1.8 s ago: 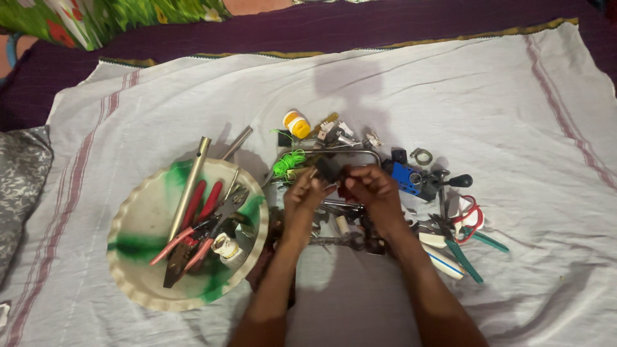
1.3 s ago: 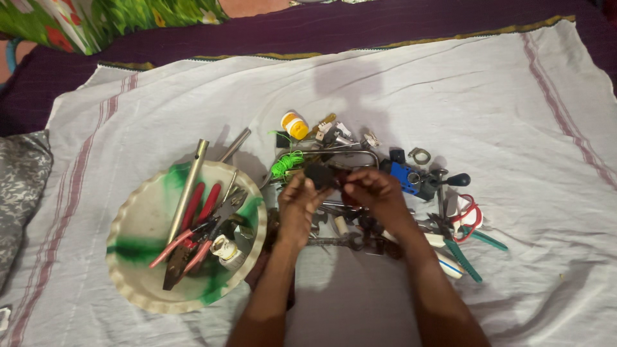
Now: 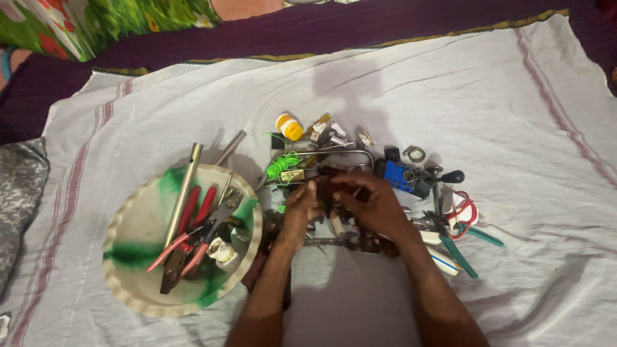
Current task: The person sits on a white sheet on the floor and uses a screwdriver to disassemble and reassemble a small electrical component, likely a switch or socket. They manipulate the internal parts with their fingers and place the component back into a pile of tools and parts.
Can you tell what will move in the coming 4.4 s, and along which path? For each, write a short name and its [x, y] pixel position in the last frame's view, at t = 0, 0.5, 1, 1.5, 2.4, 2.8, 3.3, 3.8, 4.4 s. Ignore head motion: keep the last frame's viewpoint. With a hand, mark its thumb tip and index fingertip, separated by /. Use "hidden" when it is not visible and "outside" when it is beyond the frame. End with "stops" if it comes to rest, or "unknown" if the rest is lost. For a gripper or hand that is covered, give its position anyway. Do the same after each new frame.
black three-pin plug: [323, 189] [327, 188] [320, 183] [321, 184] [326, 185] [327, 182] [323, 178] [320, 178] [318, 176]
left hand: [311, 182]/[330, 182] [318, 188]/[323, 172] [334, 194]/[315, 164] [334, 196]/[329, 182] [340, 199]/[338, 186] [334, 197]/[332, 188] [327, 189]/[325, 184] [320, 184]/[324, 178] [318, 182]/[322, 173]
right hand: [337, 198]/[333, 182] [341, 186]/[340, 170] [338, 187]/[335, 170] [338, 191]/[336, 172] [344, 190]/[341, 180] [337, 199]/[337, 189] [336, 207]/[336, 197] [339, 197]/[335, 188] [334, 194]/[336, 182]

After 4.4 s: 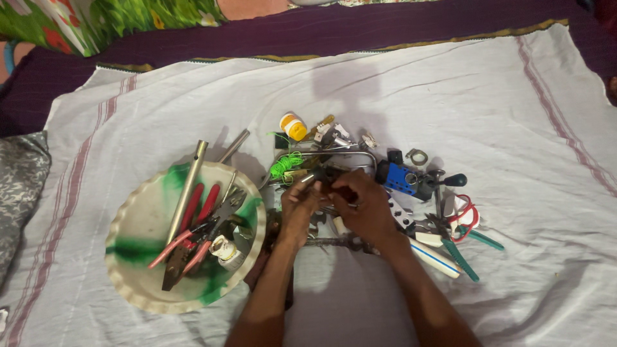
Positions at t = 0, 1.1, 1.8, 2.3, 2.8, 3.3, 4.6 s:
black three-pin plug: [320, 177] [321, 178] [317, 182] [323, 184] [319, 183] [328, 194] [328, 193]
left hand: [320, 183]/[324, 175] [321, 189]/[321, 168] [316, 188]/[317, 167] [323, 187]/[320, 158] [320, 186]/[320, 170] [323, 190]/[332, 178] [321, 188]/[334, 179]

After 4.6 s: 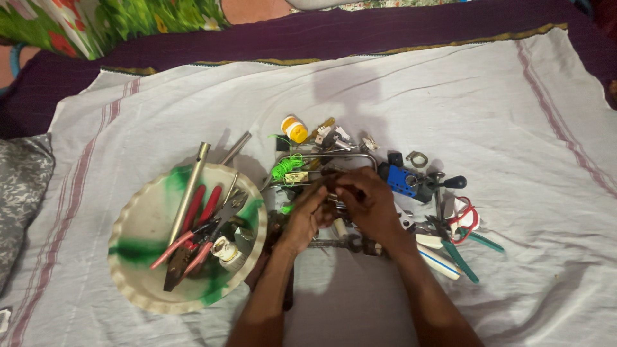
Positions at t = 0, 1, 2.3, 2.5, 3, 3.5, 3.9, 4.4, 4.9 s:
left hand: [321, 188]/[335, 178] [304, 180]/[329, 201] [337, 205]/[333, 172] [335, 202]/[329, 171] [335, 206]/[328, 172] [331, 202]/[320, 168] [332, 201]/[328, 177] [340, 205]/[331, 177] [336, 204]/[327, 172]
right hand: [339, 190]/[339, 181] [344, 198]/[331, 187] [353, 190]/[352, 174] [354, 182]/[356, 170] [352, 193]/[347, 178] [344, 205]/[337, 180] [345, 200]/[341, 181] [351, 195]/[345, 182] [353, 191]/[343, 183]

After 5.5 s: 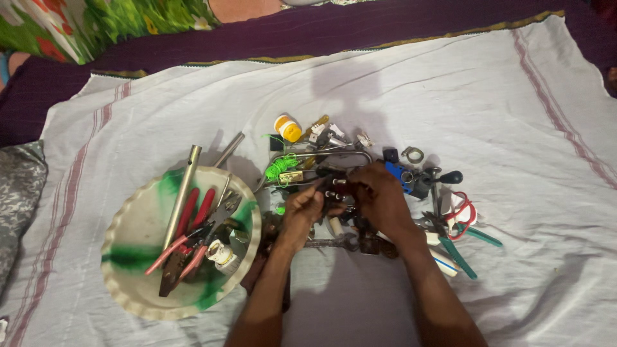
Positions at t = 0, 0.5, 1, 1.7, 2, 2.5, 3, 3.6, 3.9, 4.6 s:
black three-pin plug: [329, 190] [328, 188] [325, 185] [315, 181] [315, 181] [319, 180] [315, 179] [313, 177] [320, 179] [320, 182]
small dark red cloth: [344, 189] [352, 197] [341, 192] [336, 192] [335, 194] [345, 192] [336, 193] [334, 215] [330, 207] [342, 181]
left hand: [321, 193]/[332, 178] [322, 192]/[330, 175] [328, 194]/[327, 171] [325, 195]/[309, 173] [322, 198]/[311, 176] [328, 200]/[316, 168] [326, 197]/[313, 171] [314, 189]/[309, 165] [321, 192]/[316, 166] [322, 195]/[316, 167]
right hand: [360, 189]/[350, 176] [358, 193]/[350, 182] [346, 196]/[342, 189] [339, 194]/[334, 183] [325, 207]/[330, 193] [339, 193]/[342, 181] [335, 205]/[334, 191] [337, 210]/[334, 199] [340, 200]/[335, 191] [355, 180]/[356, 171]

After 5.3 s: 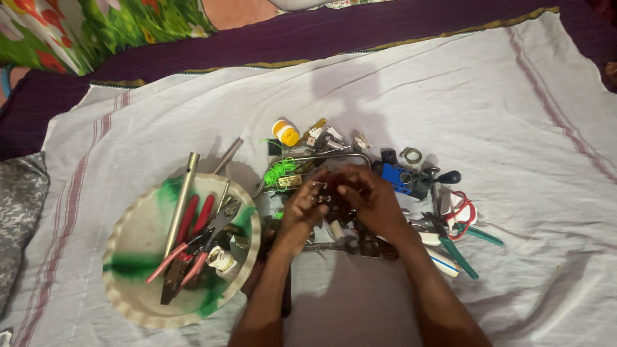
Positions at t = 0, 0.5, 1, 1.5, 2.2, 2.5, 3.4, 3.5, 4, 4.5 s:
left hand: [329, 211]/[324, 170] [330, 206]/[326, 173] [331, 205]/[320, 171] [325, 205]/[319, 172] [326, 204]/[323, 176] [327, 205]/[326, 178] [328, 202]/[325, 176] [330, 202]/[324, 178] [332, 202]/[323, 179] [328, 201]/[313, 175]
right hand: [343, 190]/[341, 172] [333, 197]/[331, 183] [342, 190]/[337, 178] [338, 198]/[336, 187] [337, 198]/[336, 187] [341, 194]/[338, 183] [338, 199]/[335, 193] [337, 196]/[338, 188] [341, 194]/[343, 186] [340, 196]/[341, 191]

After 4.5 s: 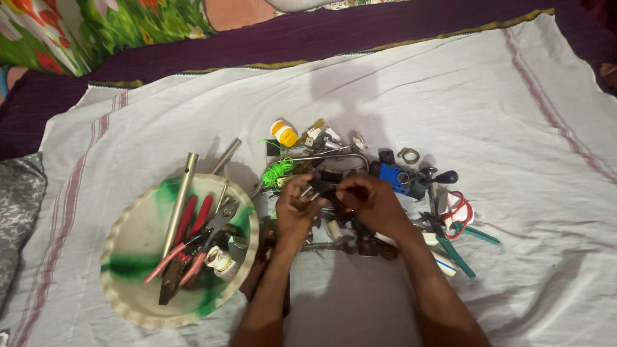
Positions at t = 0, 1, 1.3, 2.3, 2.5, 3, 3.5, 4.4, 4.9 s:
small dark red cloth: [345, 200] [335, 200] [333, 199] [337, 187] [335, 187] [340, 197] [341, 193] [334, 201] [336, 192]
left hand: [326, 202]/[311, 176] [321, 194]/[313, 169] [319, 194]/[316, 176] [312, 194]/[322, 177] [311, 194]/[320, 179] [321, 197]/[324, 182] [323, 199]/[327, 183] [314, 194]/[312, 177] [325, 200]/[320, 180]
right hand: [338, 197]/[339, 192] [339, 199]/[342, 189] [338, 202]/[342, 192] [345, 190]/[339, 180] [343, 195]/[338, 182] [336, 209]/[332, 185] [337, 195]/[335, 178] [337, 199]/[333, 184] [333, 192]/[333, 178]

